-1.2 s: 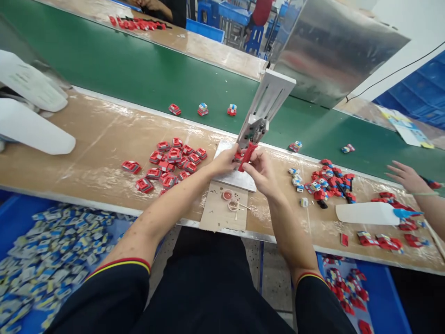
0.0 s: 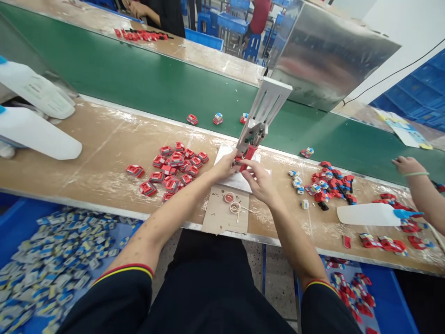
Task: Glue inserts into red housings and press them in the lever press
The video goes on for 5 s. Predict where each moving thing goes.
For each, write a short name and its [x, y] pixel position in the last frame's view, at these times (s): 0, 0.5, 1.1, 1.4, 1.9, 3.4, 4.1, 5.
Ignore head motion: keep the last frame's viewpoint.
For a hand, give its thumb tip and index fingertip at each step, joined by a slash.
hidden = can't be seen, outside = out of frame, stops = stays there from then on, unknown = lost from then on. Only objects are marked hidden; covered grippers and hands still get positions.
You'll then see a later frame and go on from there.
red toy housing with grey stripe: [192, 120] [203, 118] [199, 196] [204, 198] [213, 208] [216, 213] [215, 212] [212, 210]
cotton swab: [244, 209] [244, 209] [239, 208] [239, 209] [252, 210] [233, 217] [229, 218] [240, 211]
left hand: [238, 169]/[241, 161] [208, 125]/[205, 119] [193, 198]/[196, 193] [212, 213]/[207, 201] [224, 227]/[220, 213] [228, 234]/[222, 214] [226, 230]/[221, 215] [224, 228]/[216, 215]
right hand: [245, 173]/[242, 167] [260, 219]/[255, 219] [234, 208]/[230, 209] [235, 206]/[233, 208] [249, 206]/[253, 209] [234, 214]/[238, 213] [230, 216]/[228, 217] [240, 209]/[238, 211]

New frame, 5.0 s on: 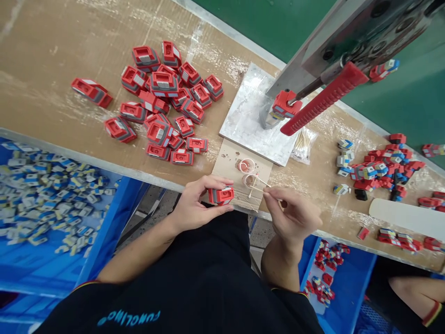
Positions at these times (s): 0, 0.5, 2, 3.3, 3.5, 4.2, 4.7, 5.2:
red toy housing with grey stripe: [220, 195] [223, 199] [224, 201] [225, 202] [226, 202] [195, 179] [212, 187] [245, 201]
cotton swab: [260, 190] [244, 200] [246, 201] [240, 209] [238, 208] [261, 182] stops
white, blue and yellow insert: [345, 145] [345, 145] [345, 145] [345, 145] [345, 145] [345, 145] [350, 163] [293, 221]
left hand: [234, 210]/[225, 192] [236, 211]/[231, 196] [235, 212]/[231, 199] [237, 216]/[234, 200] [237, 216]/[233, 201] [204, 189]/[190, 173] [223, 197]/[214, 177] [250, 216]/[252, 193]
right hand: [261, 191]/[261, 196] [249, 200]/[250, 207] [250, 202]/[252, 210] [243, 210]/[242, 219] [244, 210]/[244, 218] [339, 173]/[330, 172] [338, 162]/[341, 153] [301, 246]/[299, 216]

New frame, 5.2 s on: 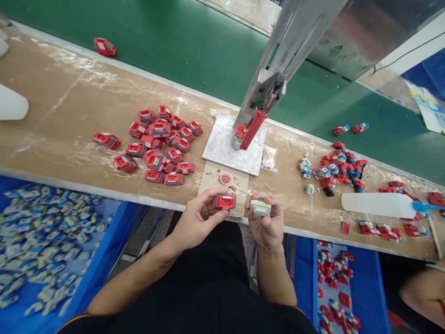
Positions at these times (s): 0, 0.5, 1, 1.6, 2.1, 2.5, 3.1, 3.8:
red toy housing with fitted insert: [241, 133] [241, 133] [241, 133] [241, 133] [241, 133] [267, 146] [280, 116] [307, 129]
red toy housing with grey stripe: [225, 201] [217, 206] [219, 223] [181, 184] [155, 181] [156, 164] [235, 117] [244, 130]
white, blue and yellow insert: [260, 208] [229, 214] [225, 237] [182, 196] [154, 197] [164, 175] hidden hidden
left hand: [229, 212]/[230, 195] [225, 222]/[229, 198] [228, 255]/[226, 209] [175, 203]/[178, 178] [143, 197]/[152, 174] [155, 173]/[149, 161] [235, 132]/[234, 117] [243, 140]/[247, 129]
right hand: [265, 222]/[263, 203] [228, 213]/[224, 205] [232, 254]/[235, 202] [240, 168]/[240, 155] [289, 101]/[292, 91] [266, 136]/[267, 140] [285, 97]/[296, 93] unknown

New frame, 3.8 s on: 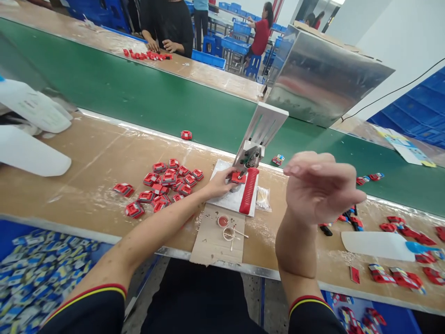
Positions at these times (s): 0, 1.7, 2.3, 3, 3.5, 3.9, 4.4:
red toy housing with grey stripe: [186, 135] [206, 139] [184, 235] [195, 251] [204, 254] stops
cotton swab: [239, 233] [239, 233] [234, 233] [235, 234] [231, 258] [219, 258] [220, 257]
left hand: [238, 184]/[241, 174] [217, 134]/[214, 132] [193, 240]/[187, 233] [211, 264]/[208, 251] [217, 270]/[211, 254] stops
right hand: [350, 195]/[299, 166] [267, 263]/[263, 271] [234, 238]/[231, 242] [231, 233]/[229, 235] [236, 255]/[239, 258] [224, 254]/[226, 257] [224, 254]/[228, 254]

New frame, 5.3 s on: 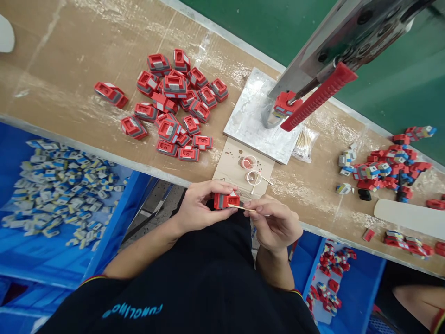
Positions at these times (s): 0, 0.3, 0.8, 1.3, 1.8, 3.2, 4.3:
red toy housing with grey stripe: [227, 200] [225, 201] [225, 201] [224, 201] [220, 191] [226, 194] [220, 190]
cotton swab: [243, 208] [244, 207] [243, 208] [243, 207] [261, 181] [245, 196] [265, 181]
left hand: [238, 211]/[234, 196] [235, 208]/[234, 195] [236, 208]/[235, 196] [235, 207]/[234, 197] [232, 203]/[224, 186] [236, 207]/[232, 189] [230, 202]/[227, 185]
right hand: [249, 210]/[252, 213] [251, 207]/[252, 210] [250, 210]/[254, 213] [249, 207]/[250, 210] [262, 181]/[260, 182] [251, 197]/[253, 200] [268, 183]/[268, 184]

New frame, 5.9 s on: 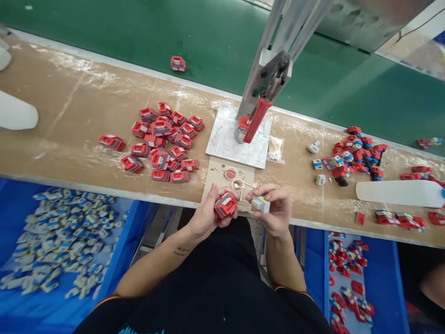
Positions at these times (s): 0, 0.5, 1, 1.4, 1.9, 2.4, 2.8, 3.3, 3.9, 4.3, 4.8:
red press lever handle: [257, 121] [257, 121] [257, 121] [257, 121] [257, 121] outside [257, 142] [316, 27] outside outside [264, 134]
red toy housing with grey stripe: [244, 122] [244, 122] [244, 122] [244, 122] [244, 122] [244, 122] [244, 122] [269, 110] [289, 100] [325, 61] [325, 61]
red toy housing with grey stripe: [225, 205] [220, 208] [215, 215] [220, 231] [168, 190] [169, 178] [199, 137] [296, 95] [232, 127] [246, 124] [246, 124]
white, blue and yellow insert: hidden hidden hidden hidden hidden hidden hidden hidden [292, 95] [335, 48] [335, 48]
white, blue and yellow insert: [261, 204] [219, 214] [213, 229] [212, 247] [175, 191] [180, 178] hidden hidden hidden hidden hidden
left hand: [225, 180]/[235, 201] [217, 184]/[233, 208] [234, 239]/[231, 217] [236, 250]/[233, 231] [194, 204]/[181, 185] [185, 175]/[178, 154] [210, 140]/[210, 127] [304, 120]/[332, 98] [234, 136]/[234, 123] [246, 134]/[249, 122] [244, 128]/[250, 121]
right hand: [253, 215]/[263, 202] [225, 217]/[222, 214] [226, 234]/[216, 227] [230, 252]/[221, 224] [251, 161]/[250, 148] [268, 106]/[274, 101] [280, 127]/[277, 135] [238, 139]/[245, 129] [286, 85]/[291, 87] outside [241, 170]/[238, 153]

